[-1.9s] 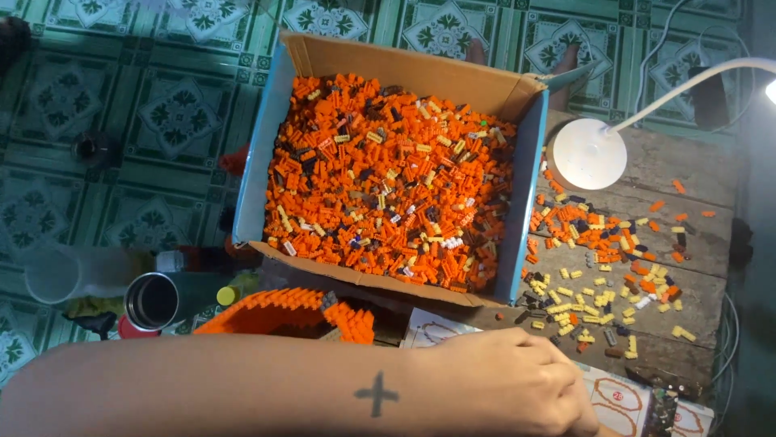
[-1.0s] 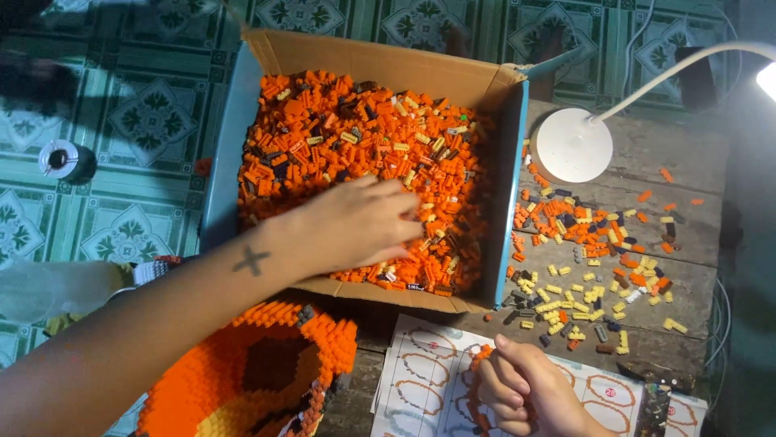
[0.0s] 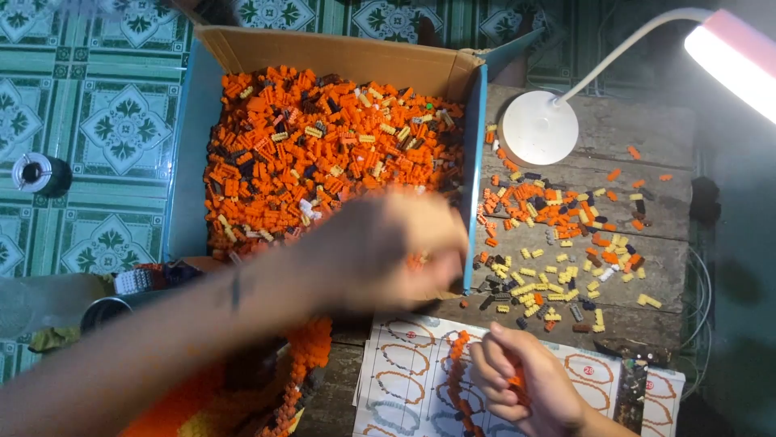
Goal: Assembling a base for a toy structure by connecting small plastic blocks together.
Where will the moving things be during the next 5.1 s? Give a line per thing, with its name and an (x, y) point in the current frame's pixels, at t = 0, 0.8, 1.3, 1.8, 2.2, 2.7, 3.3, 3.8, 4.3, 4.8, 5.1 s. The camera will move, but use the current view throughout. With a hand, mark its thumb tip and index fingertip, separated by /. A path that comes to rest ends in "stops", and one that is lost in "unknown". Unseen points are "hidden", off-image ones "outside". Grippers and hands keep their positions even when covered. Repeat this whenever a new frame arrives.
left hand: (448, 263)/(451, 267) (398, 213)/(393, 220) (387, 198)/(383, 212) (422, 192)/(413, 184) (428, 173)/(417, 183) (404, 191)/(401, 207) (397, 198)/(410, 196) (412, 201)/(401, 199) (411, 220)/(403, 214) (431, 139)/(388, 170) (507, 408)/(524, 412)
right hand: (489, 325)/(507, 372) (465, 332)/(490, 385) (473, 333)/(494, 387) (478, 334)/(499, 387) (476, 335)/(497, 386) (481, 334)/(502, 388) (483, 334)/(502, 387) (484, 334)/(503, 387) (486, 334)/(504, 387) (484, 335)/(501, 389) (477, 338)/(480, 356)

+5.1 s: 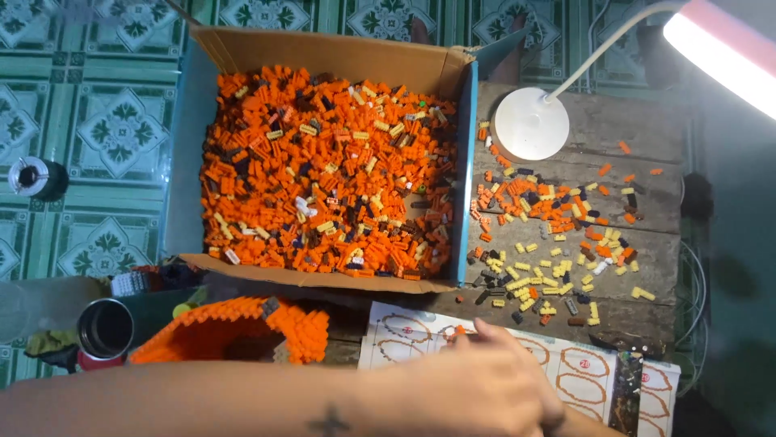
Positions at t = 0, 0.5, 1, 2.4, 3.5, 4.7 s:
handful of small orange bricks: (507, 385) (505, 387) (506, 386) (506, 381) (510, 383) (522, 394)
left hand: (503, 399)/(519, 403) (482, 272)/(452, 274) (412, 197)/(415, 182) (408, 192)/(395, 191) (404, 193)/(401, 194) (414, 198)/(422, 197)
right hand: (475, 333)/(477, 351) (481, 335)/(500, 383) (479, 328)/(499, 380) (481, 329)/(498, 382) (486, 331)/(502, 383) (496, 338)/(512, 393)

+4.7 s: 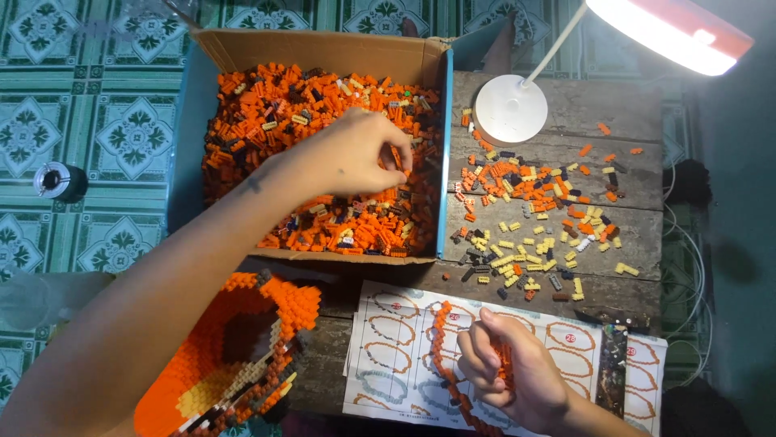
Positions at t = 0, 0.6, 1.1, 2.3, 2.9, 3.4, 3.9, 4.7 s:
handful of small orange bricks: (504, 363) (501, 362) (442, 291) hidden hidden hidden hidden hidden
left hand: (398, 179)/(406, 179) (382, 190)/(380, 185) (413, 275)/(430, 277) (328, 189)/(335, 189) (332, 195)/(348, 200) (344, 186)/(335, 185) (333, 188)/(332, 180) (381, 226)/(385, 228)
right hand: (481, 312)/(495, 362) (477, 307)/(493, 359) (439, 241)/(414, 269) (438, 303)/(463, 348) (442, 300)/(467, 343) (443, 296)/(468, 339) (444, 294)/(470, 338) (439, 296)/(464, 339)

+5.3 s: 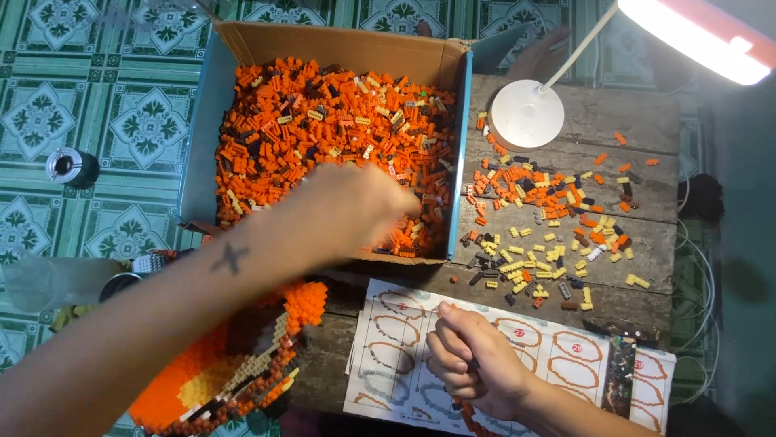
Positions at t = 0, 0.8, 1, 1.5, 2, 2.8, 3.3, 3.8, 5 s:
a few small orange bricks: hidden hidden hidden hidden (271, 139) hidden hidden (309, 169) (342, 178)
left hand: (396, 219)/(387, 233) (366, 200)/(359, 201) (345, 200)/(353, 194) (337, 218)/(335, 216) (280, 127)/(285, 133) (346, 220)/(332, 229) (341, 220)/(333, 222) (327, 165)/(319, 190) (383, 222)/(386, 220)
right hand: (439, 302)/(465, 352) (446, 297)/(468, 345) (446, 297)/(469, 346) (447, 298)/(469, 347) (450, 295)/(471, 345) (448, 298)/(469, 345) (466, 290)/(455, 323) stops

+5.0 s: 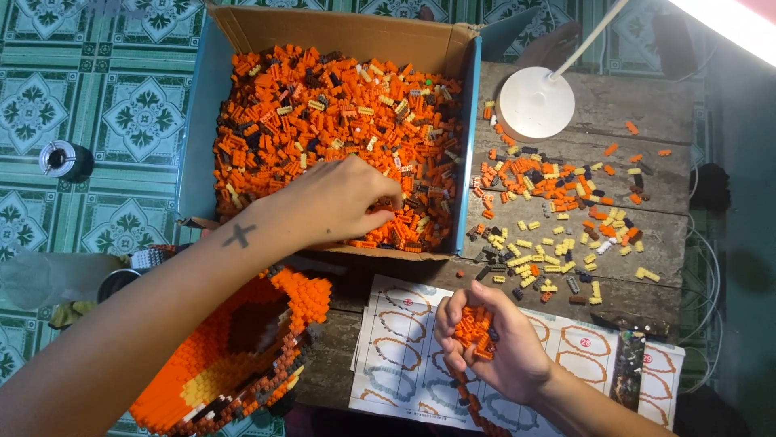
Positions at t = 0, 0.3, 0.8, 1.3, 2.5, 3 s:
a few small orange bricks: (346, 171) (353, 173) (357, 185) (361, 198) hidden hidden
left hand: (387, 217)/(390, 214) (380, 183)/(379, 198) (387, 211)/(383, 207) (390, 180)/(368, 203) (409, 134)/(392, 146) (389, 119)/(405, 120)

